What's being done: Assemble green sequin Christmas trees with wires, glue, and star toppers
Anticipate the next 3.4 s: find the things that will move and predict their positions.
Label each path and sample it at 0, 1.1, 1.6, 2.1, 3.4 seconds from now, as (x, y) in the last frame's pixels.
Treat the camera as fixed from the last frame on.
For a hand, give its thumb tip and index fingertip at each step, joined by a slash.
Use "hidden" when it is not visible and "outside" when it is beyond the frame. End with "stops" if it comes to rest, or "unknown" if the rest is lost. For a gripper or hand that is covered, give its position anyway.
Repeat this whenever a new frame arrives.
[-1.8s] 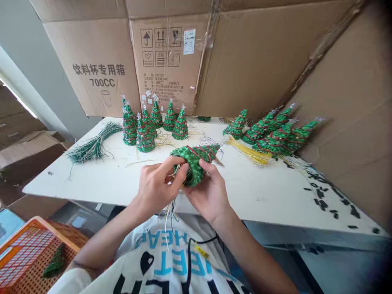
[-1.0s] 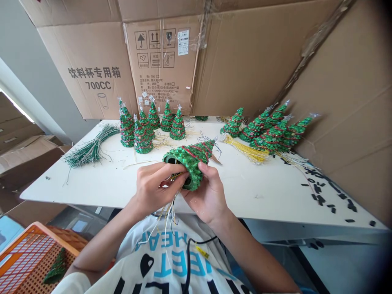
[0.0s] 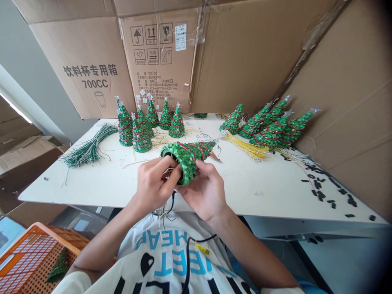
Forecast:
left hand: (177, 167)/(173, 177) (179, 164)/(175, 175) (171, 161)/(172, 171) (171, 162)/(172, 172) (168, 167)/(175, 173)
right hand: (194, 159)/(189, 150) (194, 157)/(188, 153) (192, 162)/(184, 153) (190, 164)/(182, 158) (190, 169)/(180, 153)

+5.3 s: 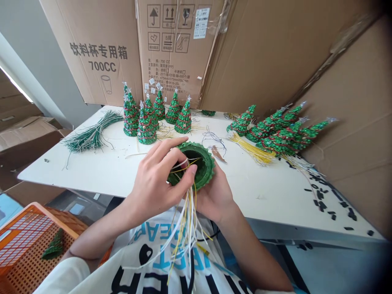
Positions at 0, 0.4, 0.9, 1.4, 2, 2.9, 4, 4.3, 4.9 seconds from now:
left hand: (190, 164)/(187, 169) (193, 165)/(197, 166) (189, 164)/(191, 179) (188, 163)/(193, 175) (187, 164)/(193, 174) (190, 165)/(193, 172) (188, 165)/(192, 172) (188, 166)/(192, 172) (190, 164)/(191, 169)
right hand: (202, 151)/(187, 156) (205, 151)/(190, 152) (210, 158)/(191, 147) (207, 158)/(190, 154) (207, 161)/(196, 163) (200, 161)/(191, 163) (200, 161)/(190, 162) (198, 161)/(190, 161) (202, 157)/(189, 159)

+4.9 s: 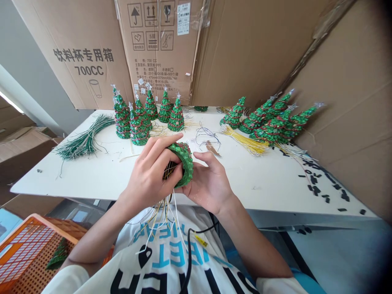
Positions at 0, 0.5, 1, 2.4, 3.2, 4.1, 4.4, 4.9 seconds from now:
left hand: (179, 162)/(180, 167) (176, 162)/(177, 168) (164, 155)/(164, 159) (167, 159)/(169, 165) (166, 160)/(166, 167) (129, 145)/(129, 149) (117, 141)/(118, 145) (150, 149)/(148, 156)
right hand: (190, 154)/(179, 157) (186, 151)/(173, 159) (186, 154)/(180, 156) (178, 155)/(172, 156) (182, 153)/(180, 154) (173, 186)/(175, 183) (173, 184)/(169, 184) (177, 160)/(178, 162)

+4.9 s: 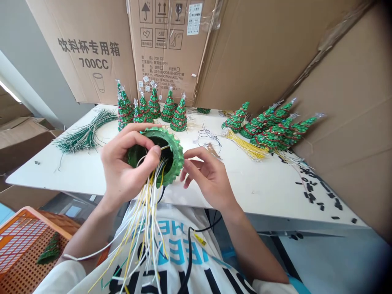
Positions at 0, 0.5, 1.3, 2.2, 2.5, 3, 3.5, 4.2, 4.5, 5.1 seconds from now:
left hand: (159, 147)/(156, 154) (174, 162)/(174, 167) (178, 161)/(182, 164) (180, 162)/(185, 165) (180, 163)/(184, 166) (177, 164)/(182, 170) (177, 163)/(179, 170) (177, 163)/(180, 169) (172, 160)/(175, 165) (172, 166)/(174, 167)
right hand: (183, 160)/(183, 162) (192, 153)/(190, 158) (199, 155)/(192, 156) (192, 161)/(194, 152) (191, 159)/(191, 153) (189, 160)/(188, 154) (189, 160)/(184, 154) (189, 160)/(184, 157) (178, 161)/(179, 154) (178, 158)/(177, 154)

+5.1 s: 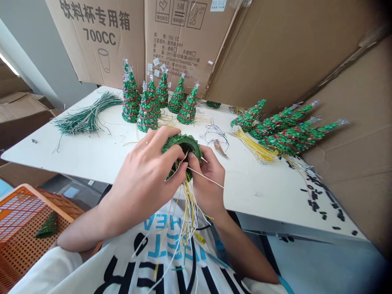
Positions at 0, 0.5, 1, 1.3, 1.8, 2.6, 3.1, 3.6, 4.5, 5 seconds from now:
left hand: (182, 160)/(184, 160) (181, 156)/(182, 163) (184, 159)/(185, 168) (184, 160)/(185, 167) (182, 159)/(188, 160) (178, 154)/(180, 161) (177, 152)/(179, 159) (175, 154)/(175, 163) (190, 148)/(186, 155) (202, 165)/(189, 167)
right hand: (188, 151)/(186, 147) (187, 152)/(188, 149) (191, 154)/(189, 153) (191, 155)/(189, 151) (192, 157)/(193, 147) (186, 159)/(185, 148) (184, 157)/(183, 150) (182, 159)/(182, 152) (214, 160)/(209, 149) (223, 185)/(218, 160)

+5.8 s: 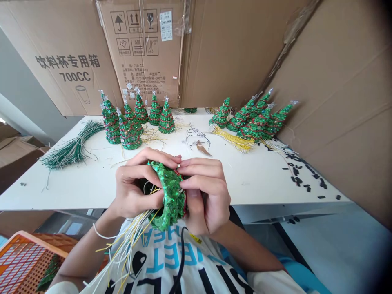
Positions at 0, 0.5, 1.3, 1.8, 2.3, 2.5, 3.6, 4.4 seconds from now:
left hand: (175, 194)/(159, 193) (168, 197)/(151, 191) (164, 204)/(150, 199) (162, 200)/(145, 197) (162, 201)/(147, 197) (162, 197)/(146, 195) (165, 201)/(153, 196) (159, 186)/(150, 196)
right hand: (194, 185)/(178, 184) (176, 188)/(173, 188) (169, 205)/(169, 200) (170, 197)/(162, 200) (168, 193)/(160, 195) (170, 189)/(160, 191) (173, 191)/(165, 192) (170, 187)/(166, 190)

